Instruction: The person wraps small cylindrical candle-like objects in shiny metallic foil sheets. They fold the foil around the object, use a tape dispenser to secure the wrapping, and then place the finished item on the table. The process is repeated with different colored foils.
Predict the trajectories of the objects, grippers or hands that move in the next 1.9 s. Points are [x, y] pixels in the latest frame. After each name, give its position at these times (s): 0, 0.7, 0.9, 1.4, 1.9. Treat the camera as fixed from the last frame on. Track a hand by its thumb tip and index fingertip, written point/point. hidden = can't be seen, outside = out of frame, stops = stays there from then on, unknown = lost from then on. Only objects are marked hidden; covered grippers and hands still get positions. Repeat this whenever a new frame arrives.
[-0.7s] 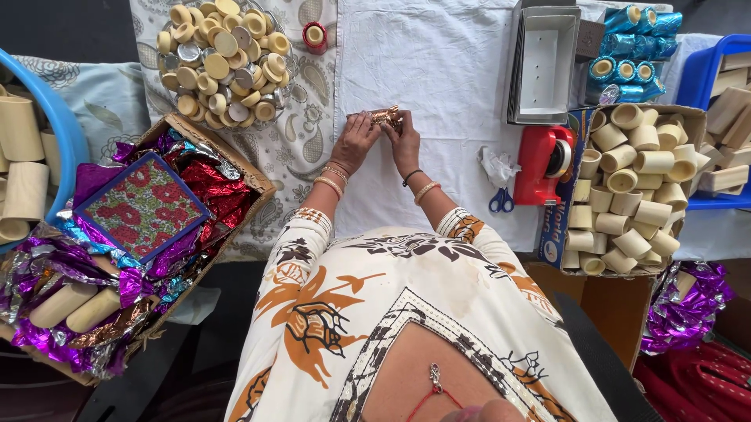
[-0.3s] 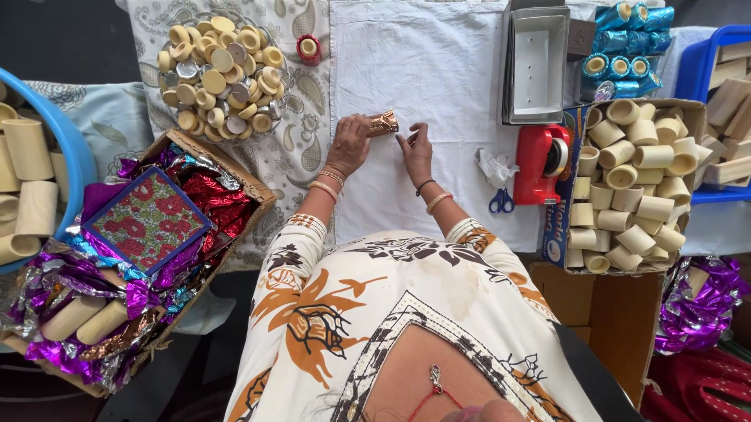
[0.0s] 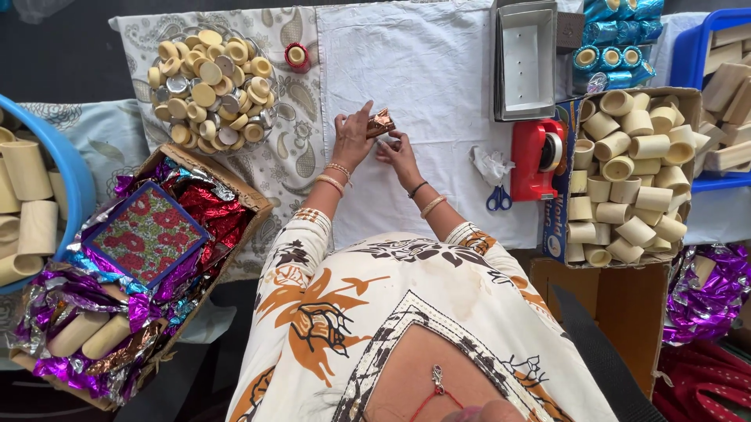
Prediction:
left hand: [374, 136]/[371, 100] [381, 136]/[381, 117] [381, 130]/[380, 120] [388, 126]/[389, 114] [386, 129]/[387, 115]
right hand: [382, 143]/[389, 132] [388, 143]/[388, 117] [388, 139]/[386, 118] [392, 127]/[393, 114] [391, 125]/[399, 111]

